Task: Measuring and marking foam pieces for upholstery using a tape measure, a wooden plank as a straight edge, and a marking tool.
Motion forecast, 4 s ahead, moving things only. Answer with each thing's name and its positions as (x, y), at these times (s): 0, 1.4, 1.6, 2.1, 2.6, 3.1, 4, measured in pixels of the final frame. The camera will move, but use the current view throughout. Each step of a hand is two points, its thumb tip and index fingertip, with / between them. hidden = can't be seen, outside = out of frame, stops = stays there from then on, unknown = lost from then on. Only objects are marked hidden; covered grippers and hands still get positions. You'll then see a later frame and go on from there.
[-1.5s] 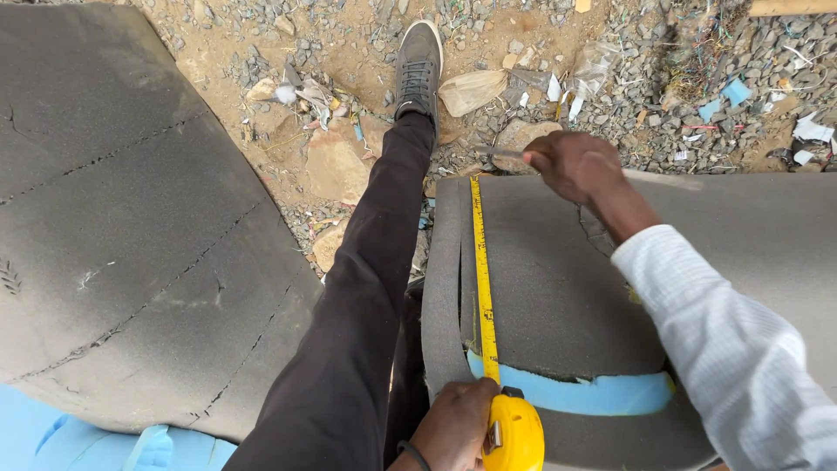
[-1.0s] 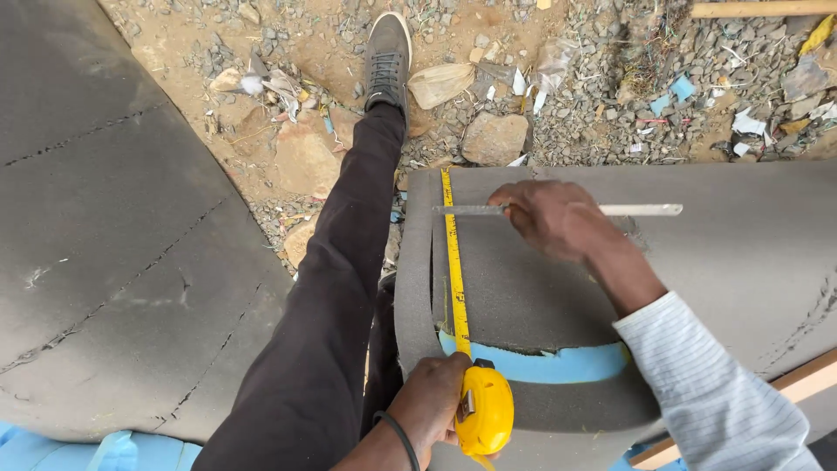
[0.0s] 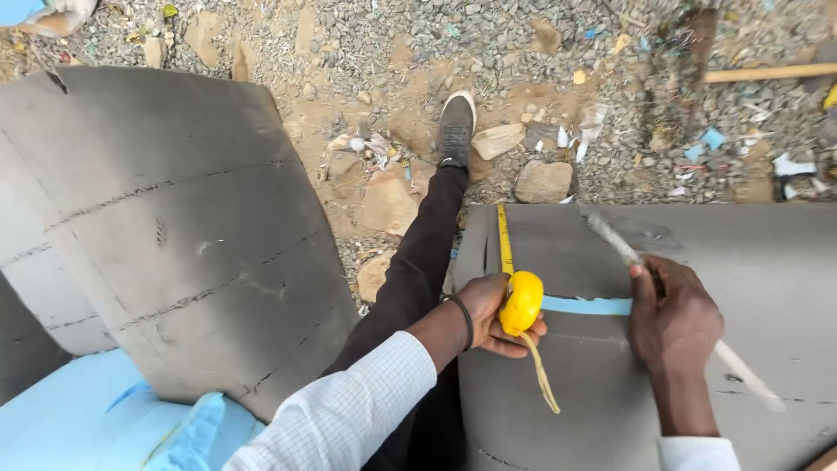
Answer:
yellow tape measure: (521, 302) (539, 346) (541, 350) (543, 354) (542, 351) (543, 331) (562, 324)
thin metal hacksaw blade: (683, 311) (609, 192) (588, 210) (561, 235) (555, 248) (555, 245) (546, 242)
left hand: (514, 273)/(544, 318) (520, 306)/(537, 330) (521, 306)/(535, 331) (521, 307)/(535, 329) (522, 310)/(539, 317) (525, 277)/(511, 271) (536, 283)/(512, 278)
right hand: (639, 265)/(639, 264) (550, 207)/(544, 212) (530, 216)/(524, 218) (512, 240)/(506, 232) (507, 258)/(500, 249) stops

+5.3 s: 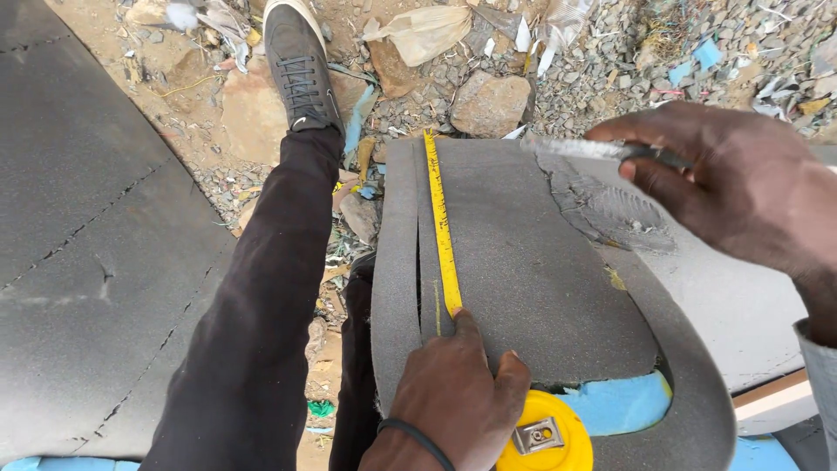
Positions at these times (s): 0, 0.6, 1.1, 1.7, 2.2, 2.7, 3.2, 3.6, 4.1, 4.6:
yellow tape measure: (544, 436) (552, 426) (551, 423) (507, 424) (444, 398) (360, 326) (371, 350) (404, 387) (420, 402) (462, 414)
thin metal hacksaw blade: (667, 156) (617, 212) (643, 203) (741, 228) (735, 356) (670, 329) (777, 360) (828, 241) (830, 229) (826, 254)
left hand: (514, 356)/(458, 310) (515, 353)/(454, 306) (516, 349)/(460, 305) (502, 345)/(455, 304) (468, 333)/(439, 298) (396, 296)/(389, 273) (411, 306)/(403, 284) (444, 332)/(432, 302) (454, 335)/(443, 305) (497, 339)/(482, 295)
right hand: (626, 169)/(595, 132) (550, 251)/(510, 240) (584, 208)/(563, 200) (684, 240)/(676, 253) (693, 322)/(663, 294) (653, 327)/(645, 306) (734, 308)/(709, 300) (705, 263)/(680, 260) (702, 266)/(678, 255) (767, 239)/(745, 232)

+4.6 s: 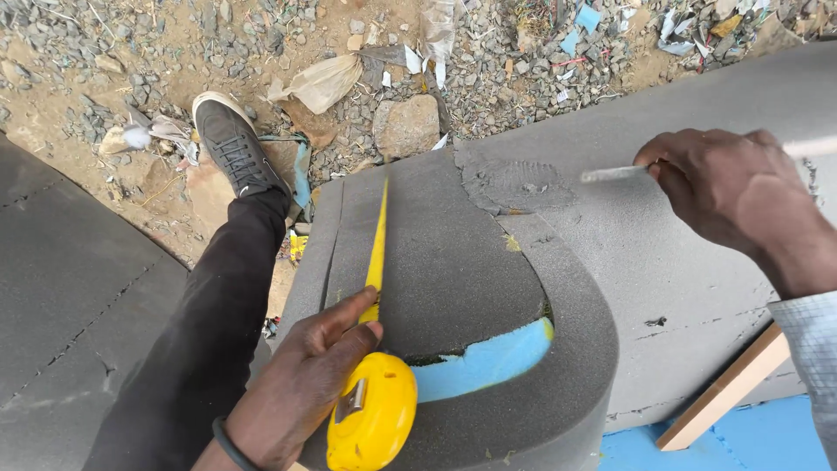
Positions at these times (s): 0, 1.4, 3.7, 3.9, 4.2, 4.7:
yellow tape measure: (371, 411) (701, 343) (557, 227) (546, 223) stops
thin metal hacksaw blade: (719, 160) (688, 204) hidden hidden hidden hidden
left hand: (383, 328)/(386, 293) (625, 266)/(555, 253) unknown
right hand: (657, 164)/(643, 164) (609, 150)/(640, 181) (473, 145)/(465, 146) (473, 150)/(461, 146) stops

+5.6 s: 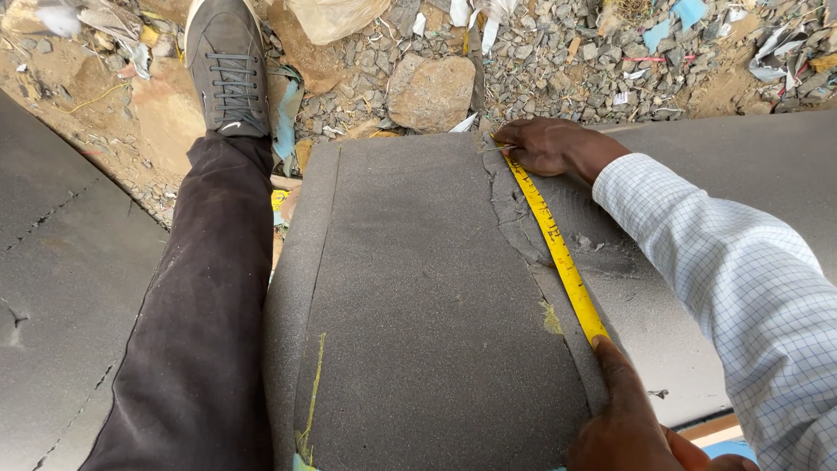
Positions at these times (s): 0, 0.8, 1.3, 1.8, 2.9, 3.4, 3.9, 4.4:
yellow tape measure: (564, 262) (564, 261) (581, 311) (576, 315) (631, 339) (629, 315) (602, 303) (619, 313)
thin metal hacksaw blade: (615, 128) (609, 128) (608, 128) (603, 127) (599, 128) (605, 136) (591, 128) (598, 126)
left hand: (640, 373)/(599, 336) (636, 405)/(601, 334) outside/(654, 395) (689, 445)/(654, 384) (598, 378)/(592, 357) (620, 367)/(617, 371) (606, 347)/(561, 327) (608, 361)/(598, 242)

